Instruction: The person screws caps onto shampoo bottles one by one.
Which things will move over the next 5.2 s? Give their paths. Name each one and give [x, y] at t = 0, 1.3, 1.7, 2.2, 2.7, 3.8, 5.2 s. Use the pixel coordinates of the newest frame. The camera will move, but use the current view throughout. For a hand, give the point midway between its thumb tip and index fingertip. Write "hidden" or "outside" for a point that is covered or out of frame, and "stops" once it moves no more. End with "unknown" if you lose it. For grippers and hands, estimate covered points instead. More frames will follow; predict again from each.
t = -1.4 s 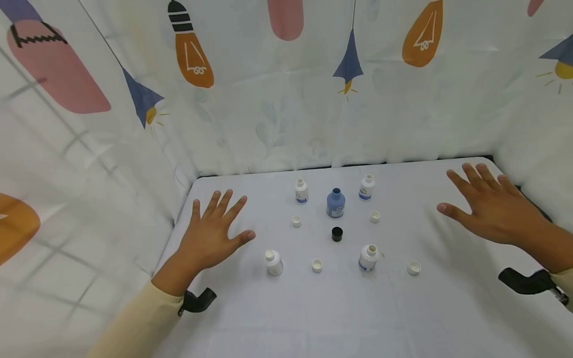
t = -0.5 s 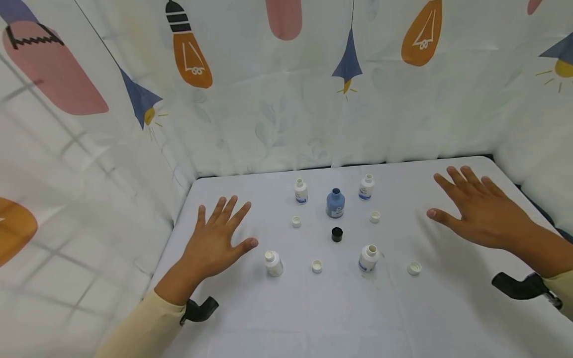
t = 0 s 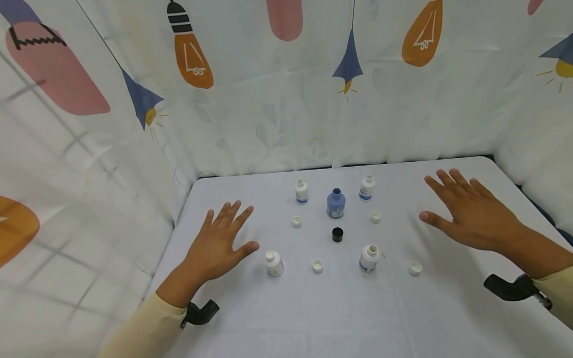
left hand: [245, 229] [255, 242] [260, 248] [263, 260] [265, 268] [269, 263] [269, 264]
right hand: [420, 198] [402, 203] unknown

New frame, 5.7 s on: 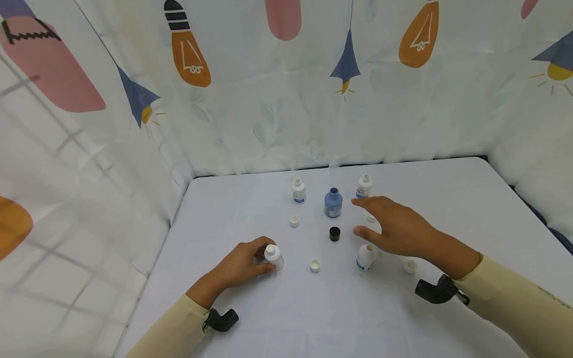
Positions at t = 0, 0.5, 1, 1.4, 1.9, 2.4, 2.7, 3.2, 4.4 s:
right hand: [346, 219] [337, 224] [328, 228] [321, 232] [312, 238] [307, 244] [306, 248] [304, 254] [300, 266]

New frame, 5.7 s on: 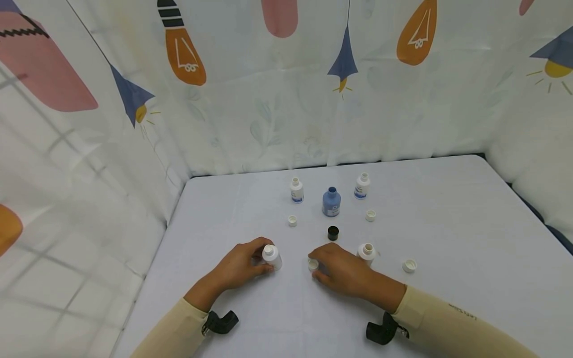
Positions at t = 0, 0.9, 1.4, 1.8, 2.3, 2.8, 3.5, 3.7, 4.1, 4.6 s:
small white bottle cap: [313, 265] [311, 261] [310, 255] [305, 251] [299, 248] [297, 246] [288, 247] [285, 247] stops
right hand: [303, 270] [300, 265] [298, 260] [293, 256] [289, 254] [287, 252] [278, 253] [275, 254] stops

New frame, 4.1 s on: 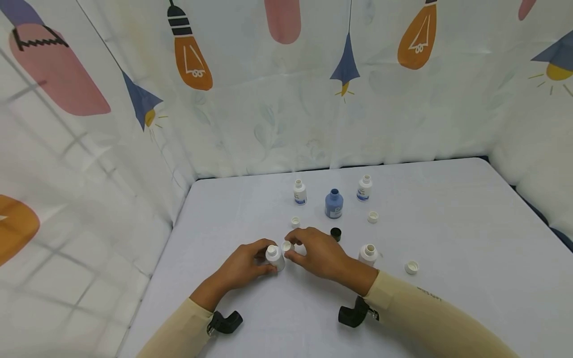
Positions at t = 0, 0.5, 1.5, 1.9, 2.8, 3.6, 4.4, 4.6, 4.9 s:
small white bottle cap: [286, 246] [285, 245] [280, 248] [281, 244] [273, 245] stops
right hand: [276, 252] [275, 251] [270, 252] [269, 249] [260, 248] [256, 253] stops

